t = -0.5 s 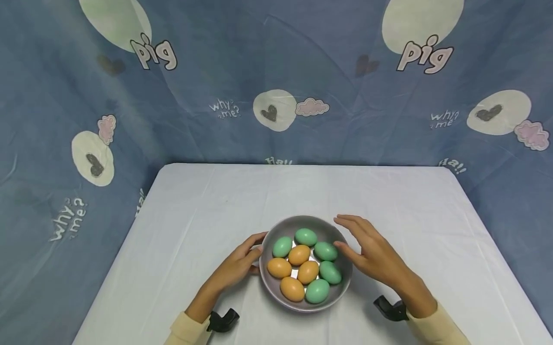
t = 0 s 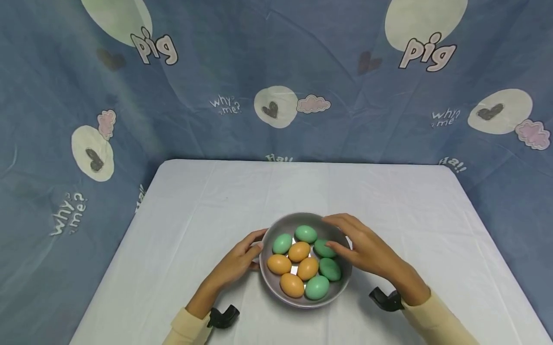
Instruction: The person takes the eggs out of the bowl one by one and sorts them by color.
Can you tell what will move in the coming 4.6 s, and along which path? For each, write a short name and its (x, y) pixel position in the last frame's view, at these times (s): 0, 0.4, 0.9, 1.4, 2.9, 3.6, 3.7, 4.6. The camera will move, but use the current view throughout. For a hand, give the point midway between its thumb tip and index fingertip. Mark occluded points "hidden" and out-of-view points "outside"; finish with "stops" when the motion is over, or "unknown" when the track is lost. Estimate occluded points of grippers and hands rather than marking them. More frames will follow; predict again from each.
right hand: (316, 233) (302, 234) (292, 237) (287, 246) (272, 246) (270, 248) (269, 248) (266, 251)

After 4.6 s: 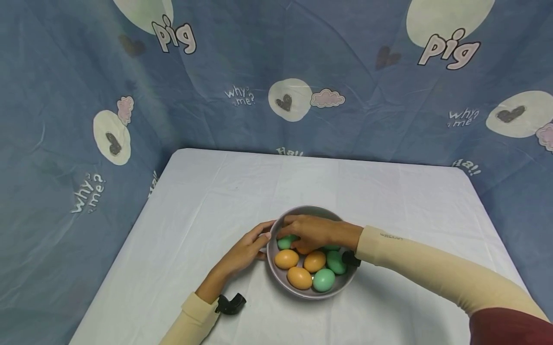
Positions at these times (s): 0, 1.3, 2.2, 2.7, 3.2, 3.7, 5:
green egg: (287, 241) (293, 236) (324, 218) (368, 219) (389, 226) (392, 231) (393, 239)
right hand: (275, 243) (281, 237) (314, 221) (358, 219) (379, 227) (382, 231) (383, 238)

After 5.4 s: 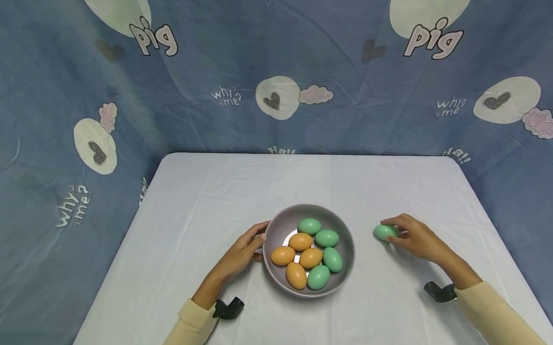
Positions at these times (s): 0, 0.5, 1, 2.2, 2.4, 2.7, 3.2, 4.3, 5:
right hand: (376, 231) (376, 231) (375, 230) (377, 214) (371, 210) (355, 207) (330, 207) (298, 217) (295, 225)

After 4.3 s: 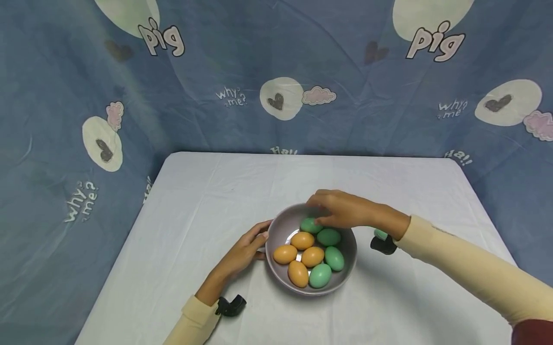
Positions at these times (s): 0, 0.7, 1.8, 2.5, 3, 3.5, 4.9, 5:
green egg: (311, 225) (311, 225) (311, 225) (308, 225) (307, 229) (310, 227) (378, 216) (383, 216)
right hand: (302, 216) (298, 224) (295, 226) (296, 229) (295, 232) (297, 229) (365, 216) (370, 217)

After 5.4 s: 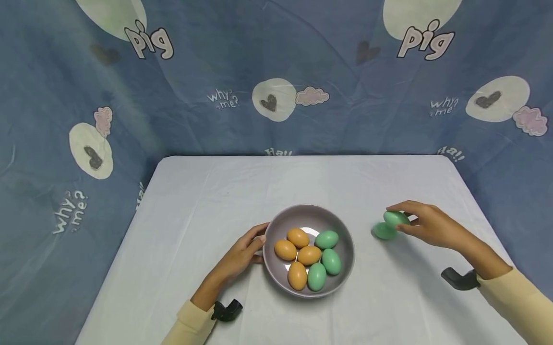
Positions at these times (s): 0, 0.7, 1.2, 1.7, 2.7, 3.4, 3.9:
green egg: (396, 218) (409, 224) (406, 229) stops
right hand: (383, 219) (395, 223) (393, 226) (391, 227) (395, 221) (376, 212) (353, 213)

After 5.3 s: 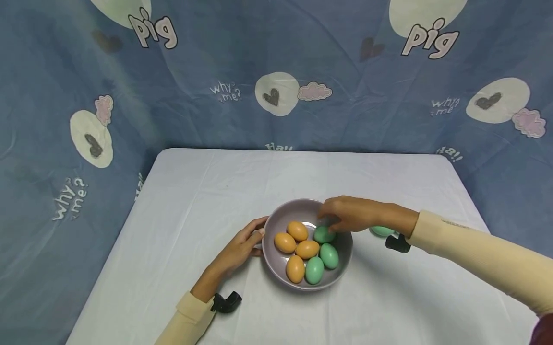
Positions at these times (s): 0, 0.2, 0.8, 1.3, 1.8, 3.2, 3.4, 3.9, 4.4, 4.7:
green egg: (325, 234) (325, 234) (325, 234) (325, 234) (324, 233) (323, 231) (325, 227) (344, 220) (369, 215) (377, 216)
right hand: (314, 226) (312, 228) (310, 232) (307, 232) (306, 234) (309, 234) (312, 231) (330, 224) (356, 217) (365, 216)

